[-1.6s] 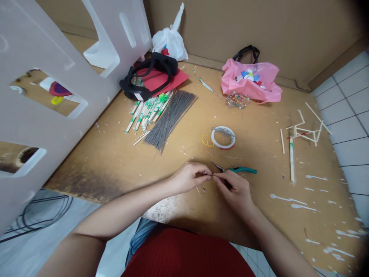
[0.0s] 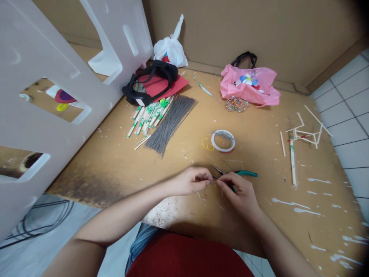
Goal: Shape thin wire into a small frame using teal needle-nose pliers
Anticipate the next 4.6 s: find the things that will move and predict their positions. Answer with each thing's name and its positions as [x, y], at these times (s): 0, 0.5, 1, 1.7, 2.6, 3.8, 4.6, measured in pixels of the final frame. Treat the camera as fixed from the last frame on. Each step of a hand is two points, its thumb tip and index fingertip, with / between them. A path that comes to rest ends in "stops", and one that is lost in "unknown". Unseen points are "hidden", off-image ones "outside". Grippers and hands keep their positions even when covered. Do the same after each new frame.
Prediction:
teal needle-nose pliers: [229, 174] [229, 174] [229, 174] [229, 174] [229, 174] [227, 179] [258, 198]
bent thin wire frame: [214, 183] [214, 182] [214, 181] [216, 181] [216, 180] [210, 164] [207, 158]
left hand: [212, 183]/[211, 185] [214, 181]/[212, 183] [213, 180]/[213, 186] [214, 179]/[212, 187] [214, 179]/[212, 182] [202, 158]/[202, 161] [195, 157]/[200, 158]
right hand: [220, 182]/[218, 184] [220, 180]/[218, 183] [218, 181]/[217, 182] [220, 182]/[218, 182] [224, 184]/[222, 179] [231, 195]/[235, 173] [269, 216]/[250, 202]

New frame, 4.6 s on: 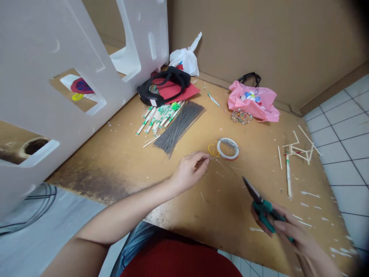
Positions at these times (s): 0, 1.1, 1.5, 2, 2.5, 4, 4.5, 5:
teal needle-nose pliers: [261, 205] [234, 182] [229, 180] [231, 180] [235, 183] [241, 194] [238, 193] [233, 191]
left hand: [208, 161]/[210, 162] [211, 164]/[213, 167] [211, 162]/[211, 165] [213, 163]/[211, 165] [215, 166]/[212, 168] [210, 157]/[209, 160] stops
right hand: [273, 221]/[253, 208] [237, 193]/[239, 177] [233, 191]/[237, 175] [237, 190]/[239, 175] [242, 194]/[240, 178] [245, 210]/[240, 187] [245, 207]/[239, 188] [239, 204]/[235, 185]

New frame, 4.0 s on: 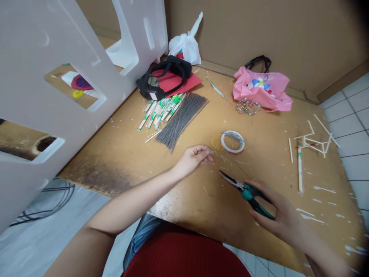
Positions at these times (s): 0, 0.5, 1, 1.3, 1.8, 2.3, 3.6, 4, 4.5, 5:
teal needle-nose pliers: [246, 190] [243, 188] [238, 186] [232, 181] [238, 180] stops
bent thin wire frame: [220, 156] [222, 157] [222, 156] [223, 155] [226, 160] [222, 157] [220, 165] [218, 155] [219, 154] [220, 159]
left hand: [213, 151]/[212, 154] [212, 151]/[214, 153] [212, 151]/[214, 153] [213, 150]/[211, 151] [216, 156]/[217, 155] [216, 154]/[212, 155] [219, 166]/[216, 166] [213, 150]/[210, 152] [215, 152]/[212, 155] [214, 152]/[214, 155]
right hand: [250, 205]/[245, 182] [250, 202]/[245, 182] [244, 199]/[241, 180] [237, 195]/[234, 176] [235, 174]/[229, 166] [230, 160]/[224, 161] [222, 166]/[220, 173] [228, 163]/[220, 162] [232, 162]/[224, 163] [238, 157]/[232, 158]

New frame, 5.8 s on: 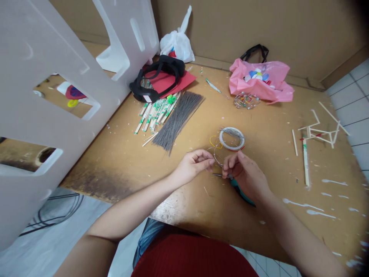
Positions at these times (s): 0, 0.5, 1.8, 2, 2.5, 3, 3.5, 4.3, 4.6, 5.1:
left hand: [218, 161]/[213, 161] [217, 160]/[211, 160] [211, 152]/[206, 154] [211, 152]/[207, 153] [215, 160]/[213, 159] [216, 163]/[216, 163] [215, 160]/[212, 163] [216, 160]/[213, 162] [212, 153]/[209, 156] [211, 150]/[209, 154]
right hand: [237, 152]/[232, 168] [239, 153]/[233, 170] [239, 154]/[235, 171] [236, 155]/[233, 172] [226, 161]/[217, 165] [224, 163]/[215, 168] [227, 160]/[220, 166] [223, 161]/[215, 166] [221, 163]/[219, 164] [213, 176]/[212, 172]

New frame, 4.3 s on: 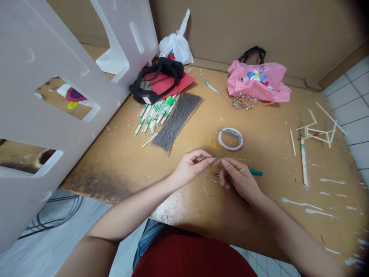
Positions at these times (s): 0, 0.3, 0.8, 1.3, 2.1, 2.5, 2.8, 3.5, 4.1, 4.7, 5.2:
bent thin wire frame: [217, 159] [213, 162] [212, 163] [216, 167] [208, 173] stops
short thin wire piece: hidden hidden hidden hidden hidden [234, 136] [229, 136] [231, 141] [234, 156] [222, 161] [215, 160]
left hand: [215, 160]/[211, 162] [211, 153]/[208, 156] [209, 151]/[208, 155] [215, 157]/[210, 160] [209, 157]/[211, 152] [210, 156]/[213, 156] [222, 145]/[227, 142] [233, 142]/[226, 144] [241, 157]/[228, 153] [227, 163]/[221, 159] [216, 159]/[210, 160]
right hand: [222, 161]/[213, 166] [220, 164]/[217, 165] [212, 176]/[211, 172] [227, 157]/[225, 160] [236, 140]/[236, 135] [234, 141]/[234, 138] [228, 145]/[227, 140] [231, 145]/[229, 146] [238, 159]/[237, 158] [220, 166]/[221, 168] [242, 197]/[238, 170]

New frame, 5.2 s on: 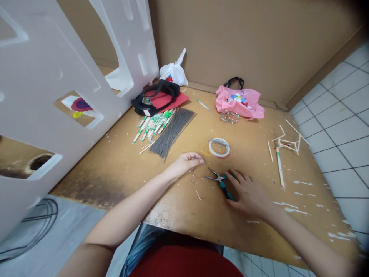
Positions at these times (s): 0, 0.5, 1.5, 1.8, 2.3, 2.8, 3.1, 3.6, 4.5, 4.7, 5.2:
teal needle-nose pliers: [221, 180] [231, 186] [243, 200] [237, 175] [234, 172] [234, 175] [237, 175] [243, 171] [230, 172] [231, 176] [229, 193]
bent thin wire frame: [198, 177] [209, 182] [224, 171] stops
short thin wire piece: [206, 162] [205, 162] [206, 167] [207, 169] [206, 171] [208, 173] [210, 172] [205, 167] [203, 169] [204, 170] [205, 162]
left hand: [206, 161]/[202, 163] [205, 161]/[201, 163] [207, 164]/[203, 166] [207, 167]/[204, 169] [206, 167]/[204, 170] [209, 169]/[205, 171] [210, 169]/[207, 171] [206, 167]/[201, 171] [205, 165]/[199, 167] [206, 166]/[201, 170] [203, 162]/[201, 166]
right hand: [230, 198]/[226, 173] [244, 195]/[238, 186] [256, 200]/[246, 191] [246, 174]/[242, 167] [245, 171]/[239, 164] [246, 175]/[239, 170] [250, 179]/[243, 173] [254, 175]/[247, 167] [243, 169]/[234, 165] [243, 175]/[235, 169] [237, 200]/[230, 186]

